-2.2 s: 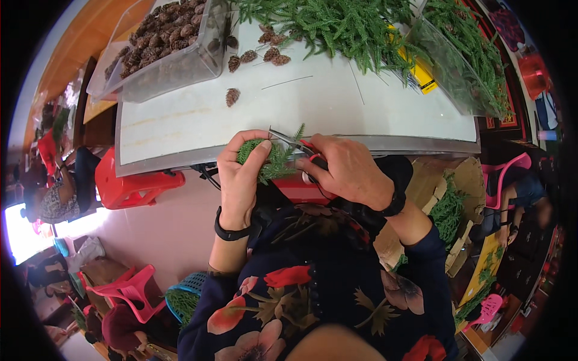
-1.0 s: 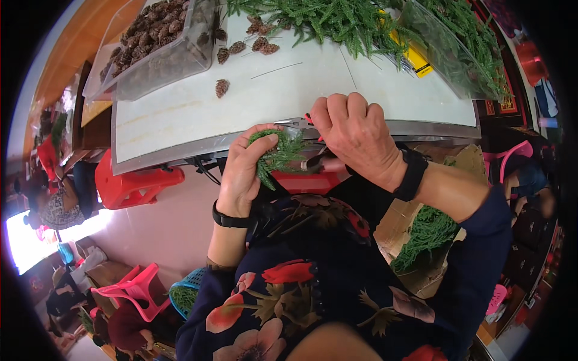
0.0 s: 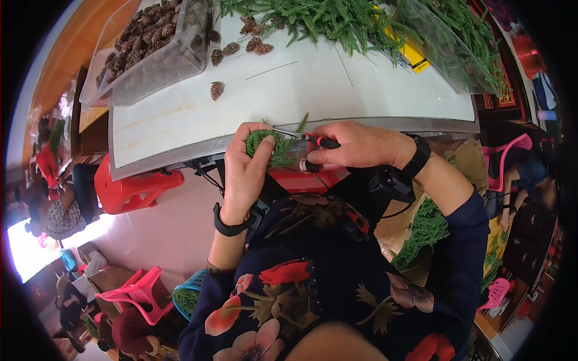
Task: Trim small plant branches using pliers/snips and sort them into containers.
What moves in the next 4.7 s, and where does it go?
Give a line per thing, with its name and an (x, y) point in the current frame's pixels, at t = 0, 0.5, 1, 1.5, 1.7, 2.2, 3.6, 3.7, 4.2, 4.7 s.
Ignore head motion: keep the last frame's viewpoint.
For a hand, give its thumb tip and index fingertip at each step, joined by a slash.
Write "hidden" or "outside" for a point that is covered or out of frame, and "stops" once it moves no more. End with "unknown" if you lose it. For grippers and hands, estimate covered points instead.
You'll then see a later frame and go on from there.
red-handled pliers: (310, 138) (308, 147) (307, 143) (309, 150) (309, 145) (325, 130) (400, 89) (392, 83) (398, 86) (398, 86)
green sprig with pine cone attached: (274, 147) (273, 154) (270, 155) (273, 162) (271, 159) (271, 120) hidden hidden hidden hidden
left hand: (270, 139)/(269, 131) (269, 140)/(272, 132) (267, 141)/(270, 130) (267, 146)/(267, 124) (265, 144)/(262, 120) (220, 136)/(222, 134) unknown
right hand: (310, 161)/(305, 147) (304, 165)/(321, 154) (302, 162)/(304, 148) (303, 171)/(313, 157) (304, 167)/(309, 157) (324, 147)/(328, 145) (387, 91)/(400, 84) (385, 90)/(399, 84) (388, 88)/(403, 83) (385, 88)/(405, 81)

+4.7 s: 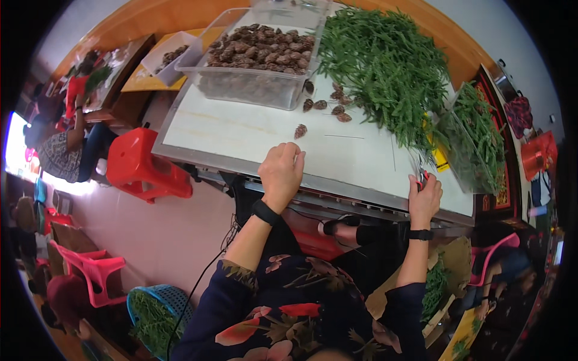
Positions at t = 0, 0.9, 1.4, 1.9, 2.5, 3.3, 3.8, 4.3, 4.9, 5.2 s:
small wired pine cone: (344, 117) (344, 117) (351, 129) (357, 162) (356, 169) (399, 191) (413, 220) (405, 207) (382, 194) (372, 194)
green plastic fir sprig: hidden hidden hidden hidden hidden hidden (422, 133) (397, 150) (354, 156) (358, 158)
left hand: (302, 154)/(295, 155) (324, 115)/(324, 111) (336, 131)/(331, 129) (338, 159)/(338, 141) (352, 158)/(351, 153) (411, 150)/(404, 149) (415, 138)/(417, 131) (387, 133)/(389, 136) (340, 161)/(348, 154) (336, 163)/(344, 154)
right hand: (412, 179)/(428, 177) (404, 182)/(424, 173) (395, 167)/(409, 150) (360, 170)/(362, 162) (359, 174)/(359, 163) (392, 194)/(400, 185) (406, 223)/(412, 216) (399, 209)/(404, 199) (375, 204)/(381, 186) (365, 205)/(372, 186)

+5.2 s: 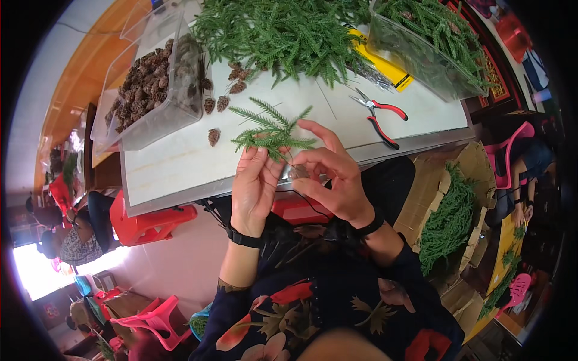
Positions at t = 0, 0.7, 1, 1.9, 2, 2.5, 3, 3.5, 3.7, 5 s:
small wired pine cone: (298, 172) (308, 148) (309, 152) (332, 138) (333, 142) (306, 161) (305, 154) (308, 149) (308, 153) (304, 160)
green plastic fir sprig: (274, 134) (281, 132) (284, 136) (282, 139) (277, 138) (283, 146) (282, 146) (284, 143) (284, 144) (289, 153)
left hand: (258, 149)/(264, 134) (275, 156)/(275, 142) (277, 158)/(262, 132) (266, 150)/(260, 143) (265, 150)/(258, 143) (265, 155)/(261, 149) (267, 155)/(266, 151) (261, 151)/(265, 140) (264, 152)/(264, 140) (273, 157)/(274, 144)
right hand: (298, 187)/(297, 161) (307, 162)/(304, 141) (310, 160)/(305, 142) (327, 151)/(329, 132) (327, 154)/(329, 134) (303, 171)/(303, 150) (304, 161)/(304, 143) (303, 157)/(302, 142) (304, 161)/(303, 147) (306, 166)/(301, 150)

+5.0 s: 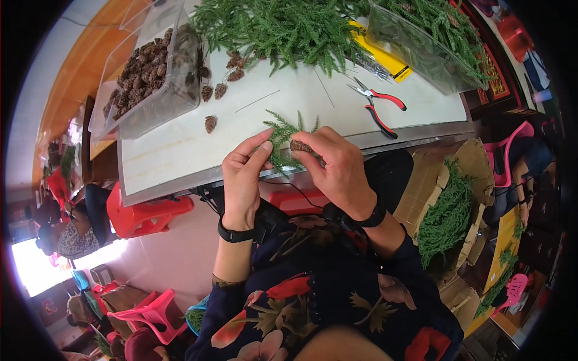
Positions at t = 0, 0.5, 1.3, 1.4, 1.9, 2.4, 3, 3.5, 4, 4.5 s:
small wired pine cone: (301, 146) (299, 143) (297, 157) (296, 163) (294, 163) (294, 164) (291, 169) (284, 168) (286, 176) (282, 173)
green plastic fir sprig: (285, 140) (282, 146) (287, 147) (286, 147) (283, 150) (297, 152) (294, 156) (289, 152) (285, 165) (277, 152)
left hand: (269, 144)/(270, 131) (267, 143)/(274, 134) (275, 148)/(281, 146) (280, 151)/(281, 147) (280, 152)/(278, 146) (287, 155)/(286, 146) (278, 154)/(282, 147) (269, 152)/(271, 145) (278, 162)/(279, 152) (269, 151)/(269, 147)
right hand: (302, 153)/(297, 137) (301, 150)/(296, 133) (292, 161)/(294, 148) (291, 165)/(293, 151) (295, 158)/(293, 141) (353, 204)/(379, 202) unknown

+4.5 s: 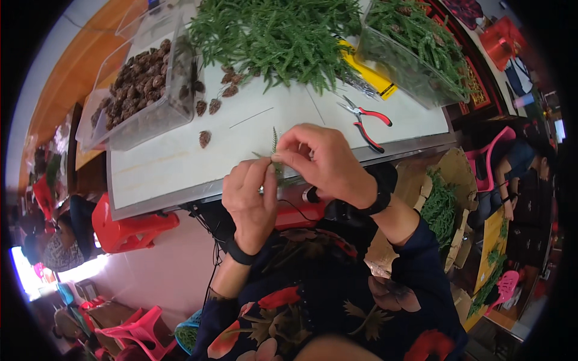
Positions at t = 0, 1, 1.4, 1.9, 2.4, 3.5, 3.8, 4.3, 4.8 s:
red-handled pliers: (362, 118) (330, 139) (280, 170) (287, 200) (303, 169) (303, 166) stops
small wired pine cone: (280, 187) (272, 183) (271, 190) (271, 200) (270, 211) (265, 199) (264, 197) (260, 203) (268, 197)
green plastic fir sprig: (275, 166) (276, 170) (265, 179) (274, 182) (278, 209) (273, 177) (275, 188) (272, 206) (273, 184)
left hand: (268, 165)/(268, 162) (264, 167)/(263, 165) (257, 169)/(257, 166) (273, 178)/(278, 175) (268, 187)/(273, 183) (268, 171)/(268, 171) (266, 173)/(270, 171) (265, 179)/(270, 177) (267, 172)/(270, 171)
right hand: (287, 153)/(292, 139) (320, 151)/(323, 134) (280, 176)/(271, 163) (305, 194)/(289, 182) (316, 175)/(303, 157) (319, 184)/(322, 170) (319, 168)/(308, 151) (316, 164)/(300, 151) (325, 173)/(317, 161)

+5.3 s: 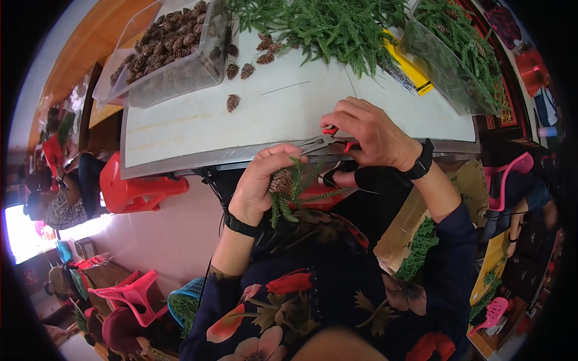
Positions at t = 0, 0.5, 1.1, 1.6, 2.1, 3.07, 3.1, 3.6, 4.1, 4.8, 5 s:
red-handled pliers: (329, 139) (331, 145) (332, 138) (328, 148) (327, 148) (328, 146) (329, 143) (328, 150) (325, 153) (320, 132) (317, 132)
small wired pine cone: (280, 181) (281, 186) (287, 176) (278, 185) hidden hidden hidden (284, 169) (284, 169) (290, 160) (288, 161)
green plastic fir sprig: (292, 188) (293, 192) (297, 169) (290, 189) (293, 160) (299, 162) (300, 162) (297, 164) (296, 165) (301, 158) (297, 155)
left hand: (287, 158)/(296, 152) (288, 165)/(298, 155) (292, 149)/(297, 147) (288, 158)/(292, 155) (295, 154)/(294, 150) (296, 154)/(300, 147) (295, 153)/(299, 146) (288, 147)/(293, 143) (288, 147)/(291, 141) (295, 143)/(301, 137) (290, 142)/(294, 135)
right hand: (344, 142)/(330, 126) (347, 147)/(333, 134) (340, 158)/(339, 144) (341, 156)/(333, 139) (336, 168)/(340, 153) (335, 163)/(343, 154) (333, 162)/(342, 154) (329, 170)/(331, 151) (326, 171)/(328, 155) (350, 138)/(343, 113) (346, 143)/(339, 113)

